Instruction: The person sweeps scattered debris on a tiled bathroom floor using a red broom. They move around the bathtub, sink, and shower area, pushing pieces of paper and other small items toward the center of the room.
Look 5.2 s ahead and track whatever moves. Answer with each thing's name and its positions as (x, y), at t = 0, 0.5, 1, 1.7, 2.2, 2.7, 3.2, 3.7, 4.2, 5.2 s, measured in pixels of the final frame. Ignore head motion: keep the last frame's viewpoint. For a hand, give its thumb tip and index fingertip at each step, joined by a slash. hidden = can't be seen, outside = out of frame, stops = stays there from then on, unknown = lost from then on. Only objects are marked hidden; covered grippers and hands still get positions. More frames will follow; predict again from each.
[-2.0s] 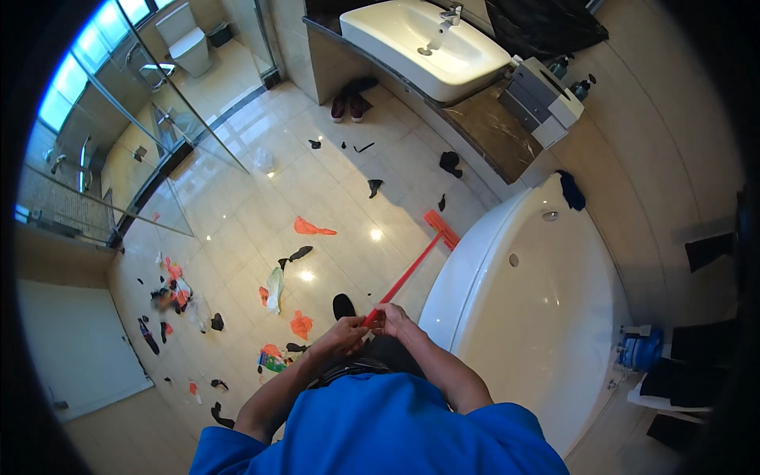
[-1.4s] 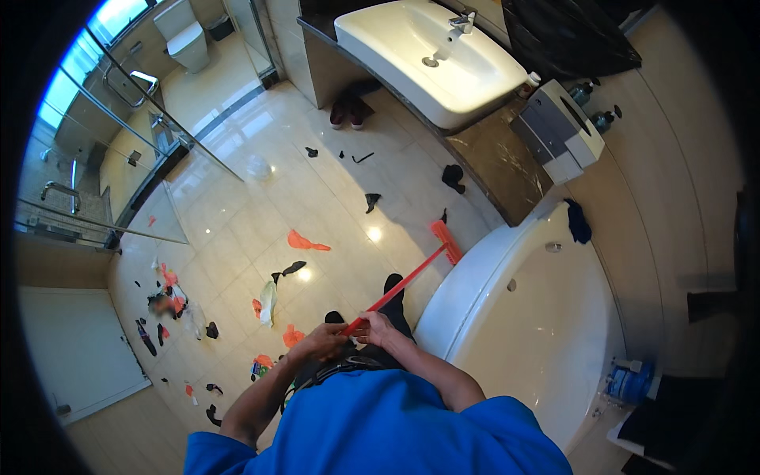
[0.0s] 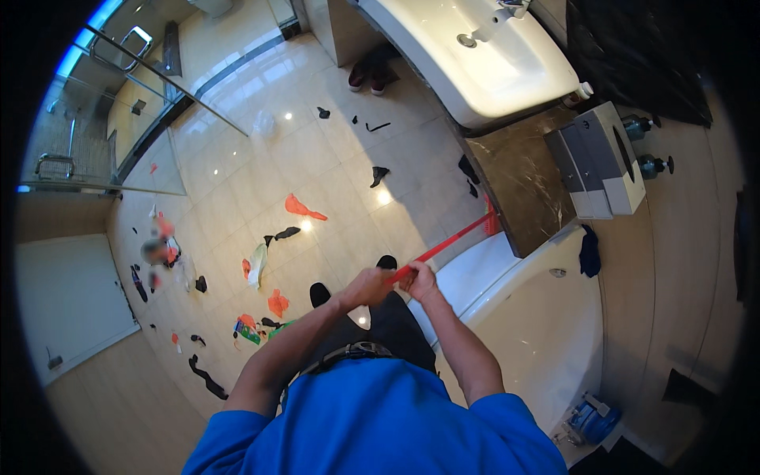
red broom: (451, 240) (432, 226) (373, 260) (446, 213) (369, 234) (388, 247) (392, 260) (366, 269) (449, 254) (416, 264)
large crumpled black plastic scrap: (468, 167) (468, 167) (468, 167) (468, 167) (392, 142) (392, 153) stops
small narrow black plastic scrap: (473, 190) (460, 186) (405, 211) (424, 218) (424, 218) (424, 218) (430, 225) (389, 214) stops
left hand: (391, 285)/(396, 277) (375, 284)/(377, 275) (308, 336)/(311, 321) (400, 255)/(400, 250) (313, 320)/(316, 307) (335, 317)/(342, 310) (325, 330)/(328, 320) (295, 344)/(299, 328) (394, 306)/(395, 294) (341, 318)/(347, 309)
right hand: (411, 262)/(407, 268) (390, 258)/(385, 264) (330, 301)/(327, 306) (411, 232)/(410, 239) (327, 285)/(325, 290) (352, 281)/(352, 285) (348, 288)/(349, 291) (321, 296)/(322, 300) (409, 271)/(407, 276) (369, 287)/(365, 292)

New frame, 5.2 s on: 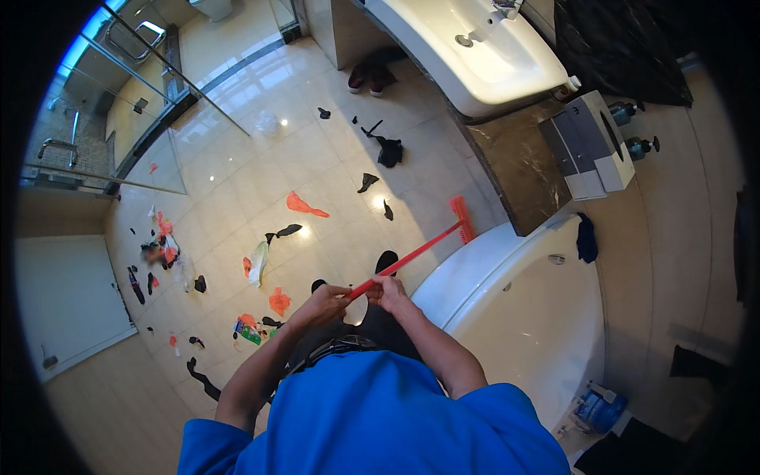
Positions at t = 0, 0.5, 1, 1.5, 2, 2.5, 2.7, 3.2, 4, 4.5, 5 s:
red broom: (422, 249) (450, 236) (426, 234) (447, 221) (468, 230) (449, 224) (458, 222) (445, 220) (450, 218) (448, 213) (446, 210)
left hand: (351, 302)/(355, 294) (387, 284)/(389, 281) (360, 275)/(364, 273) (400, 258)/(402, 251) (441, 261)/(442, 254) (394, 267)/(403, 257) (422, 259)/(419, 260) (392, 261)/(398, 254) (411, 253)/(412, 251) (418, 248)/(417, 250) (410, 249)/(409, 249)
right hand: (375, 276)/(371, 281) (406, 261)/(403, 267) (383, 253)/(379, 258) (414, 237)/(402, 244) (447, 242)/(438, 248) (409, 244)/(399, 254) (425, 241)/(419, 249) (407, 243)/(396, 256) (423, 239)/(418, 249) (427, 232)/(421, 241) (419, 235)/(415, 244)

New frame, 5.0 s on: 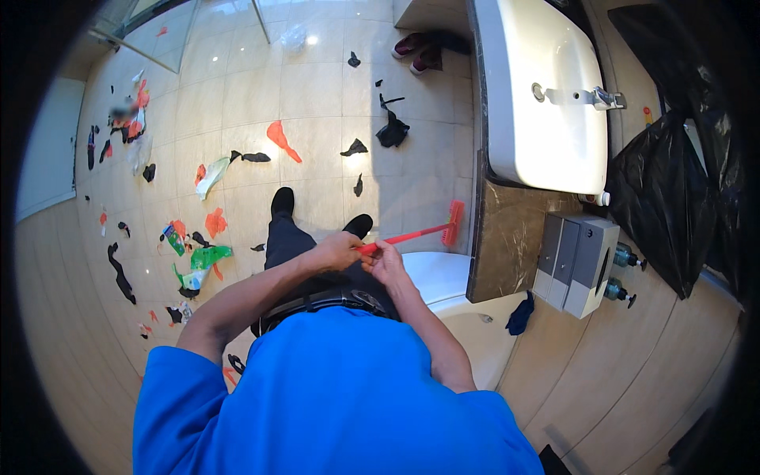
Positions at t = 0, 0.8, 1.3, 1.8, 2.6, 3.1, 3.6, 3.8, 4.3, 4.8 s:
red broom: (417, 234) (435, 227) (396, 198) (418, 196) (408, 148) (403, 130) (446, 121) (440, 100) (378, 78) (426, 83)
left hand: (363, 257)/(363, 254) (392, 245)/(390, 232) (344, 240)/(345, 235) (379, 234)/(381, 235) (352, 184)/(353, 187) (356, 155)/(356, 159) (407, 123)/(406, 129) (396, 105)/(399, 111) (322, 102)/(328, 105) (385, 91)/(387, 98)
right hand: (378, 240)/(370, 246) (403, 228)/(396, 232) (358, 215)/(353, 221) (392, 212)/(385, 215) (366, 167)/(362, 175) (373, 144)/(367, 149) (418, 125)/(411, 129) (408, 108)/(404, 113) (350, 99)/(343, 111) (405, 98)/(399, 104)

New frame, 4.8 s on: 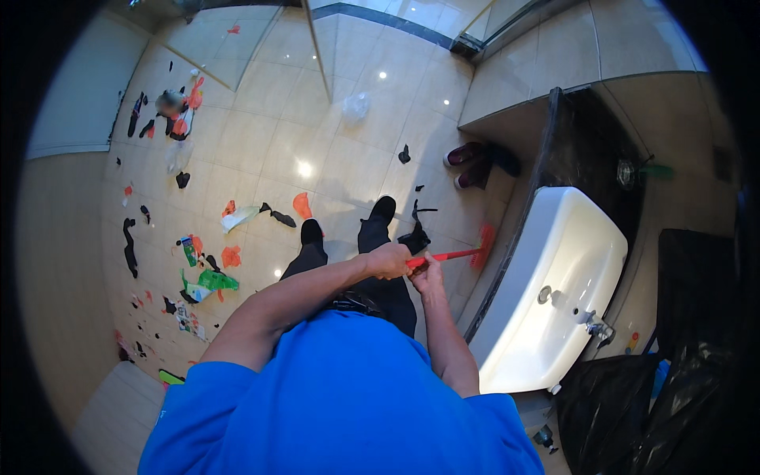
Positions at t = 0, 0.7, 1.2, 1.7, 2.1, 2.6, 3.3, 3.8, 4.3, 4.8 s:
red broom: (450, 255) (465, 211) (462, 223) (486, 174) (479, 188) (470, 172) (476, 189) (438, 191) (455, 195) (447, 192)
left hand: (406, 269)/(406, 273) (415, 221)/(420, 221) (420, 215)/(420, 215) (442, 178)/(442, 180) (438, 185)/(438, 187) (425, 173)/(426, 174) (430, 195)/(430, 195) (365, 195)/(367, 196) (390, 199)/(393, 198) (386, 189)/(387, 190)
right hand: (428, 250)/(421, 253) (436, 210)/(428, 214) (436, 216)/(431, 218) (458, 177)/(451, 181) (452, 190)/(446, 193) (439, 175)/(433, 180) (444, 194)/(437, 199) (388, 194)/(382, 200) (413, 195)/(408, 201) (413, 193)/(405, 198)

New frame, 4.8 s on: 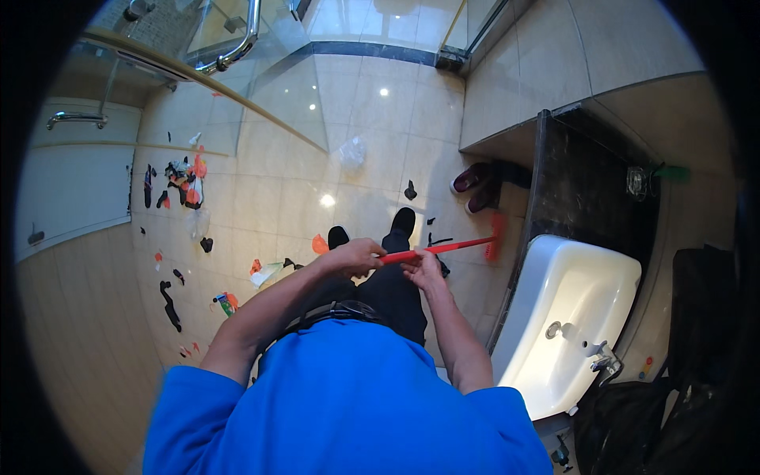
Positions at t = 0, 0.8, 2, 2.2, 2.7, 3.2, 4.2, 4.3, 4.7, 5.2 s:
red broom: (445, 247) (385, 257) (359, 204) (382, 187) (404, 170) (410, 170) (438, 113) (443, 108) (441, 116) (425, 150)
left hand: (379, 266)/(383, 262) (302, 279)/(310, 269) (294, 272)/(300, 265) (331, 253)/(336, 247) (363, 244)/(366, 239) (383, 239)/(386, 242) (426, 168)/(430, 170) (434, 161)/(438, 163) (434, 174)/(438, 178) (411, 214)/(415, 219)
right hand: (415, 248)/(409, 253) (350, 257)/(352, 270) (337, 227)/(334, 237) (360, 213)/(357, 220) (385, 203)/(377, 211) (401, 197)/(388, 208) (429, 148)/(418, 157) (435, 143)/(424, 152) (436, 152)/(426, 161) (420, 187)/(406, 196)

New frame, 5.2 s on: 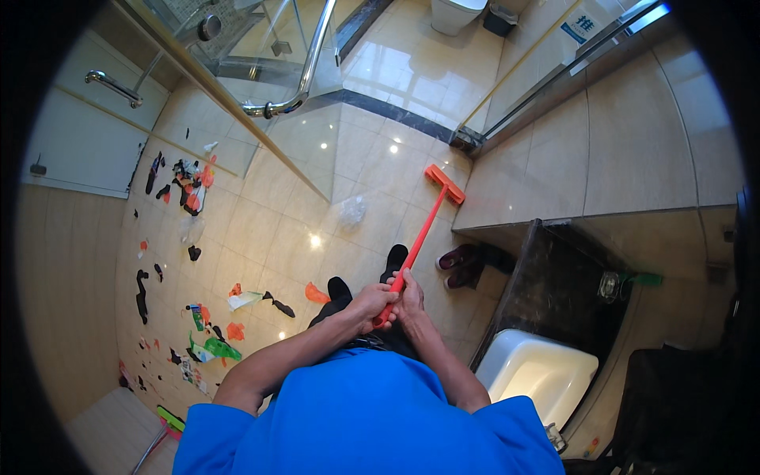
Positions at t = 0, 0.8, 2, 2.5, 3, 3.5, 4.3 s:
red broom: (422, 236) (441, 200) (444, 197) (423, 239) (438, 201) (431, 214) (427, 213)
left hand: (396, 293)/(399, 297) (424, 257)/(426, 263) (431, 249)/(433, 255) (407, 289)/(409, 295) (419, 255)/(421, 260) (405, 268)/(408, 274) (405, 262)/(407, 268)
right hand: (409, 267)/(395, 272) (430, 233)/(420, 239) (434, 226)/(422, 231) (414, 262)/(402, 267) (424, 232)/(412, 239) (413, 244)/(402, 249) (412, 240)/(402, 246)

